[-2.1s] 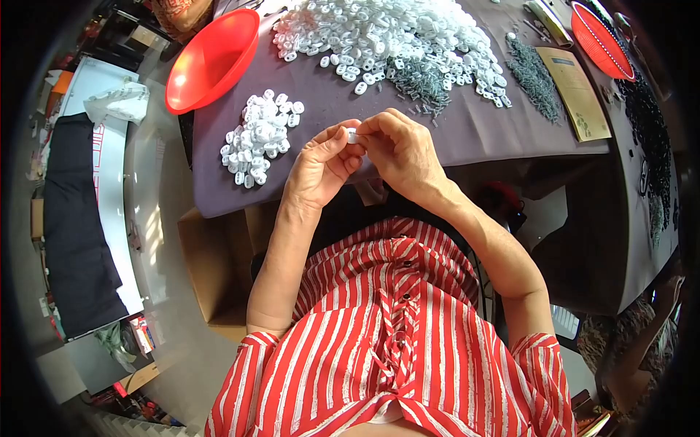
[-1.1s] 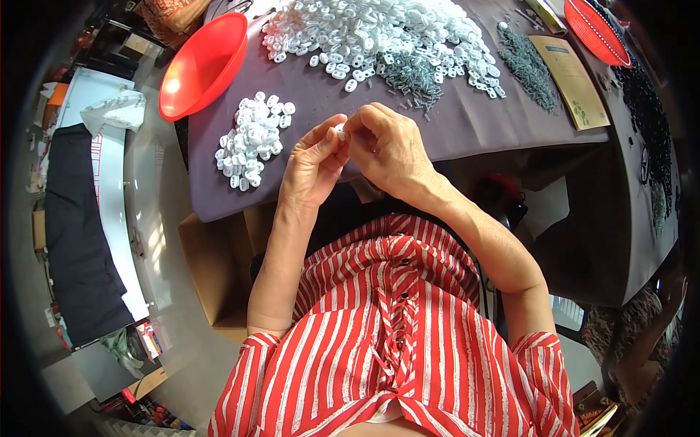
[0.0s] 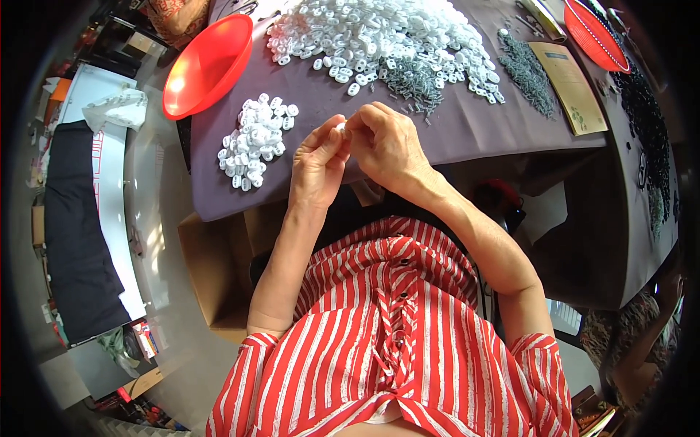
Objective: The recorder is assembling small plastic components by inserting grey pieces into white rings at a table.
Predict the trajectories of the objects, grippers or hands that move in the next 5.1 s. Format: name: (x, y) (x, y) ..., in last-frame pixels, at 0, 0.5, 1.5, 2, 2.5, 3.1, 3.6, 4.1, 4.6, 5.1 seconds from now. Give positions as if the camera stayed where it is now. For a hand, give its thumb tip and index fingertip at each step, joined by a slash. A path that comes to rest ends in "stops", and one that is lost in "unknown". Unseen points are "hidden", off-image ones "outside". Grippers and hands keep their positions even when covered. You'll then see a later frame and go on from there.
white oval plastic ring: (341, 127) (339, 126) (344, 123) (340, 124) (351, 118) (352, 114) (346, 122) (351, 121) (363, 123) (390, 108)
left hand: (332, 133)/(336, 118) (328, 125)/(340, 113) (338, 134)/(337, 117) (328, 123)/(338, 112) (341, 112)/(349, 107) (340, 105)/(350, 102) (339, 115)/(346, 109) (341, 113)/(350, 108) (351, 116)/(359, 112) (382, 101)/(384, 96)
right hand: (358, 130)/(358, 127) (353, 128)/(356, 127) (360, 130)/(359, 129) (372, 122)/(371, 118) (488, 79)/(484, 67) (616, 93)/(617, 93) (609, 90)/(607, 88) (605, 91)/(605, 92) (606, 99)/(603, 93) (579, 66)/(579, 61)

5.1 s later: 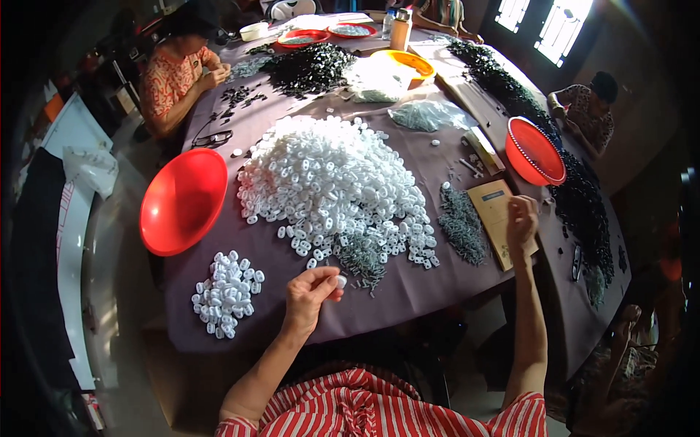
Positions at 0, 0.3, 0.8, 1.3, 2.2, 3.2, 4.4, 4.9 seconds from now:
white oval plastic ring: (340, 282) (366, 265) hidden hidden hidden hidden hidden hidden
left hand: (334, 277)/(336, 270) (360, 261)/(362, 255) (362, 260)/(362, 258) (306, 271)/(307, 270) (309, 306)/(307, 299) (320, 284)/(320, 276) (320, 266)/(317, 257) (336, 268)/(337, 269)
right hand: (510, 203)/(511, 199) (373, 275)/(371, 260) (366, 267)/(363, 264) (406, 196)/(405, 199) (414, 68)/(416, 74) (414, 78)/(414, 80) (338, 258)/(337, 255) (342, 266)/(340, 253)

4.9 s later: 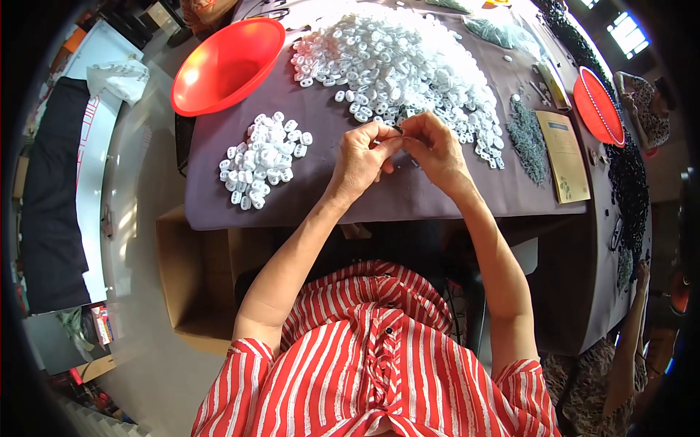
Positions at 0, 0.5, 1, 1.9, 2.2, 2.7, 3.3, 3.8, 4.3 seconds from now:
white oval plastic ring: (373, 133) (373, 133) (373, 133) (373, 133) (373, 133) (373, 133) (379, 134) (374, 151) (369, 170)
small white plastic insert: hidden hidden (388, 125) (359, 176) (358, 176) (362, 180) (351, 169) (350, 168) (356, 170)
small grey spring: hidden hidden hidden (362, 176) (362, 176) (365, 178) (356, 164) (353, 163) (359, 164)
left hand: (399, 140)/(399, 143) (393, 125)/(386, 123) (387, 128)/(382, 126) (357, 172)/(359, 171) (357, 174)/(359, 173) (362, 177)/(363, 176) (349, 166)/(349, 158) stops
right hand: (405, 141)/(405, 127) (428, 137)/(423, 125) (417, 143)/(412, 137) (371, 176)/(366, 171) (369, 179)/(365, 169) (373, 181)/(370, 169) (380, 141)/(383, 131) (378, 149)/(375, 149) (369, 172)/(369, 161)

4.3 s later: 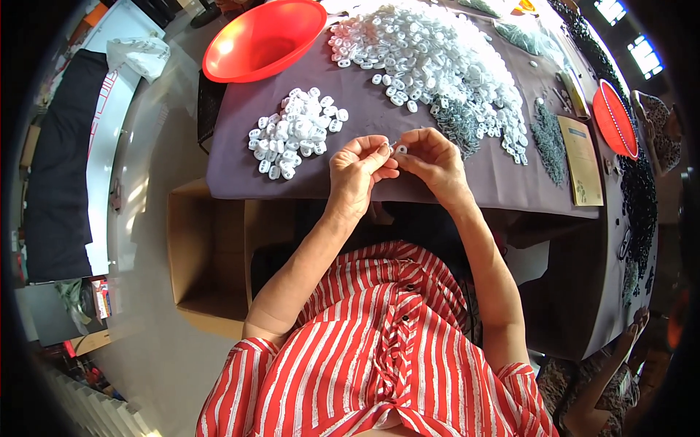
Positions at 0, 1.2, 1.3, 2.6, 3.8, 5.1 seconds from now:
left hand: (385, 145)/(385, 141) (397, 151)/(396, 147) (397, 151)/(397, 147) (401, 153)/(403, 148) (397, 156)/(397, 152) (394, 159)/(395, 156)
right hand: (402, 152)/(402, 142) (407, 149)/(403, 140) (408, 149)/(405, 139) (406, 150)/(401, 142) (407, 159)/(406, 154) (406, 161)/(405, 156)

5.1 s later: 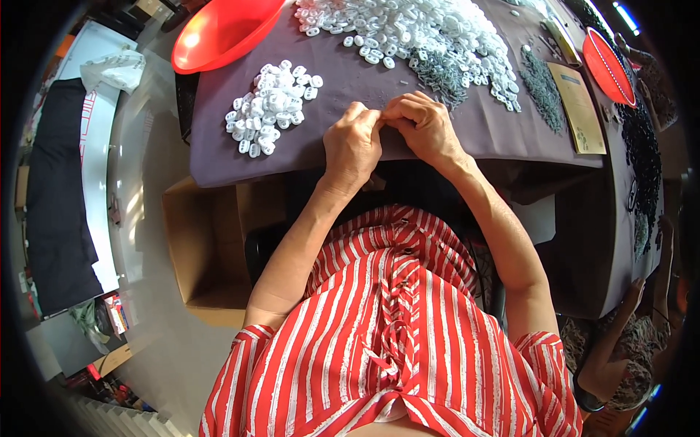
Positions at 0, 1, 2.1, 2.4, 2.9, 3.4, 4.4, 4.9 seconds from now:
small white plastic insert: hidden hidden hidden (401, 52) (403, 58) (382, 104) (383, 114) (384, 116)
left hand: (377, 118)/(379, 115) (357, 112)/(353, 118) (360, 75)/(357, 78) (399, 56)/(402, 47) (400, 58)/(402, 59) (385, 106)/(385, 106) (379, 111)/(383, 114) (381, 112)/(385, 114)
right hand: (391, 120)/(389, 114) (412, 104)/(409, 96) (424, 98)/(421, 93) (425, 103)/(420, 97) (429, 100)/(426, 95) (392, 107)/(392, 104) (399, 114)/(393, 107) (394, 117)/(392, 103)

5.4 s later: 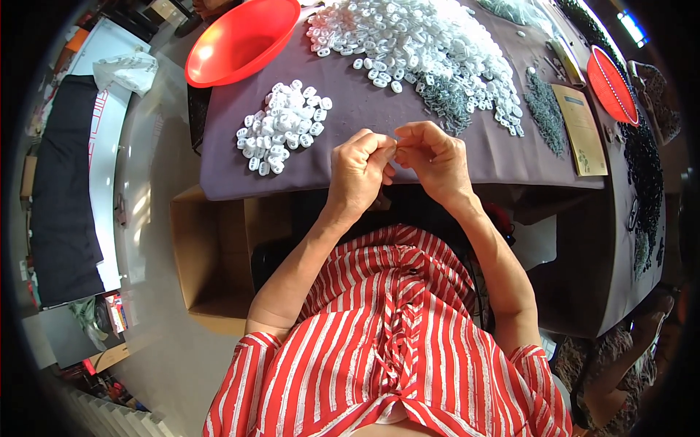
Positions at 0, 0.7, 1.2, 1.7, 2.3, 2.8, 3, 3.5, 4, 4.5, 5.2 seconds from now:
white oval plastic ring: (396, 86) (394, 85) (394, 101) (394, 122) (390, 125) (391, 126) (391, 126) (389, 127) (388, 132) (387, 130) hidden
small grey spring: (396, 142) (381, 128) hidden hidden hidden hidden hidden hidden hidden hidden hidden
left hand: (394, 146)/(394, 148) (372, 128)/(376, 130) (372, 130)/(377, 130) (377, 130)/(381, 131) (378, 132)/(382, 133) (378, 133)/(382, 135) (378, 133)/(381, 136) (378, 134)/(383, 136) (380, 135)/(386, 136) (383, 132)/(387, 131) (396, 140)/(393, 134)
right hand: (401, 150)/(399, 136) (394, 91)/(405, 84) (401, 103)/(397, 95) (398, 121)/(395, 116) (395, 124)/(392, 119) (396, 125)/(392, 120) (398, 127)/(393, 120) (397, 129)/(393, 121) (396, 131)/(392, 124) (391, 139)/(389, 124) (408, 147)/(402, 136)

